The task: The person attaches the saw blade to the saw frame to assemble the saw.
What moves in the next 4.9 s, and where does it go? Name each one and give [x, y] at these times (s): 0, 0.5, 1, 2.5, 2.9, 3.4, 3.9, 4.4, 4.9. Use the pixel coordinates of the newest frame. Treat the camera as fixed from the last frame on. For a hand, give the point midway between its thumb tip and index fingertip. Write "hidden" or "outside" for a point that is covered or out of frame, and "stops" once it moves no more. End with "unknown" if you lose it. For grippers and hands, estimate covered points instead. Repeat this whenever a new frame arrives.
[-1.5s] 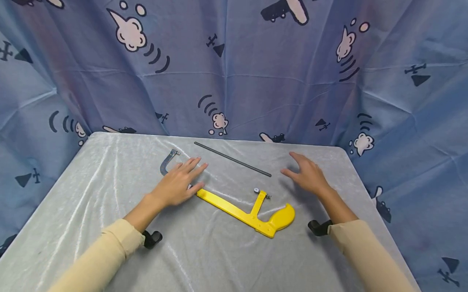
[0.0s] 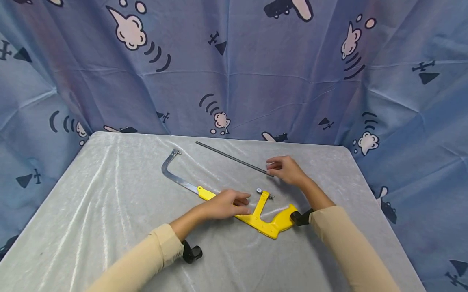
yellow hacksaw frame: [211, 196] [211, 196] [226, 199] stops
left hand: [259, 203] [265, 205] [267, 206] stops
right hand: [275, 167] [273, 167] [271, 167] [267, 168] [267, 168] [266, 168] stops

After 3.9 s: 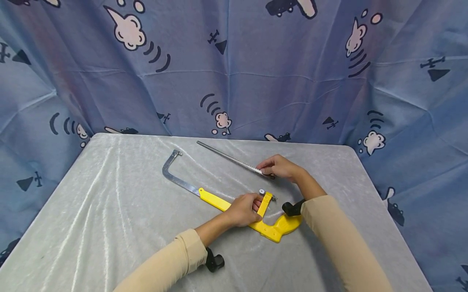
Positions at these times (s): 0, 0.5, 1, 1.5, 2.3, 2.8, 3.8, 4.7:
thin metal saw blade: [235, 160] [234, 160] [231, 159] [224, 161] [219, 167] [220, 168] stops
right hand: [266, 170] [266, 169] [265, 170] [260, 172] [256, 175] [256, 177] [255, 183] [255, 183]

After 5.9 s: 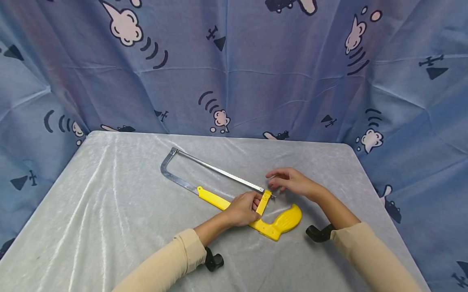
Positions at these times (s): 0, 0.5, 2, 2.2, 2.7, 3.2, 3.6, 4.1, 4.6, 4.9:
right hand: [276, 179] [283, 187] [279, 198] [281, 200] [281, 201] [280, 203] [279, 203] [279, 201] [279, 197] [282, 194]

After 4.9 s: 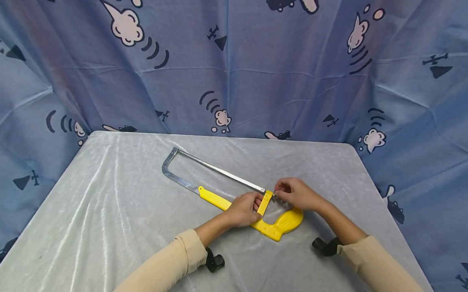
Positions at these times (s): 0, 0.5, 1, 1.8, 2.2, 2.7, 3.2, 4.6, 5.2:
right hand: [283, 194] [285, 193] [285, 197] [282, 204] [282, 202] [281, 200] [282, 198] [284, 192] [284, 194]

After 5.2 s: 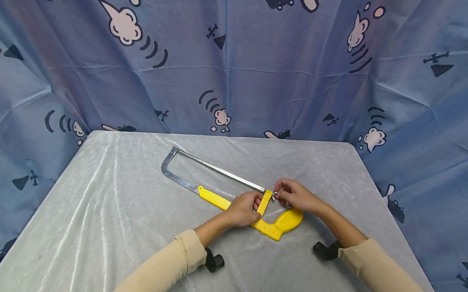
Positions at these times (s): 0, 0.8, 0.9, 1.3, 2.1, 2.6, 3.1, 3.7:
right hand: [284, 193] [282, 200] [282, 201] [280, 204] [281, 196] stops

